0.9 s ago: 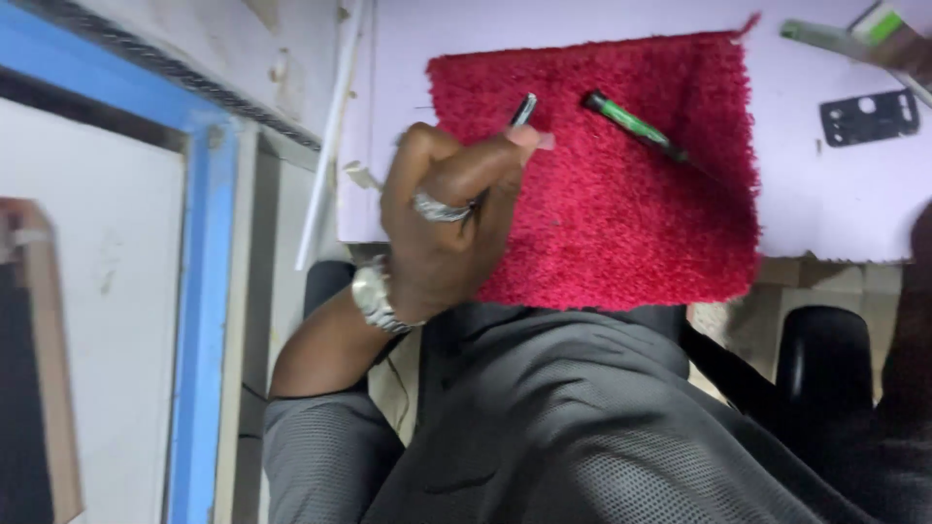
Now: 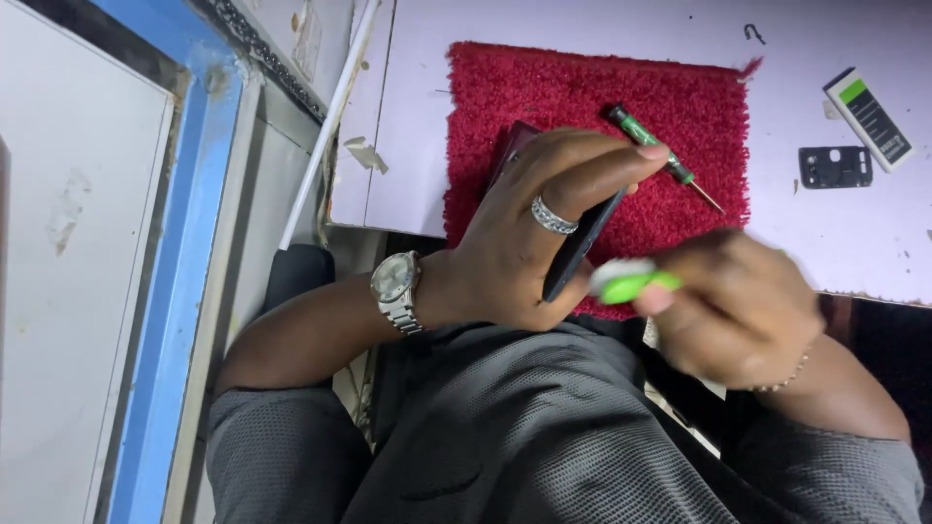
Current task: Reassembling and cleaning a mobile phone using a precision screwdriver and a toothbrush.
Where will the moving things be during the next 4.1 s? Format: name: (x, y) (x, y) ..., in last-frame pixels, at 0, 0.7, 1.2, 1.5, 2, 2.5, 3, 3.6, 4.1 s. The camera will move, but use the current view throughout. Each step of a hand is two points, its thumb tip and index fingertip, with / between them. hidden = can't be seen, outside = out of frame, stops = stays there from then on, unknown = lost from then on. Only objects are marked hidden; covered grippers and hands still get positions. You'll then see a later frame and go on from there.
black mobile phone: (585, 236) (576, 248) (580, 237) (541, 138) (543, 149) (544, 158) (556, 182) (564, 202) (577, 239)
green toothbrush: (663, 282) (644, 233) (646, 216) (785, 137) (740, 175) (676, 190) (596, 249) (654, 368) (707, 366)
left hand: (595, 251)/(645, 162) (599, 246)/(648, 169) (587, 238)/(653, 155) (527, 124)/(567, 30) (457, 47)/(551, 30) (467, 64)/(573, 19) (498, 115)/(591, 64) (526, 113)/(621, 77) (548, 129)/(659, 121)
right hand: (660, 301)/(658, 270) (651, 256)/(654, 246) (635, 259)/(644, 243) (772, 134)/(828, 77) (716, 198)/(760, 96) (697, 220)/(690, 144) (614, 301)/(576, 237) (720, 387)/(627, 349) (736, 385)/(658, 321)

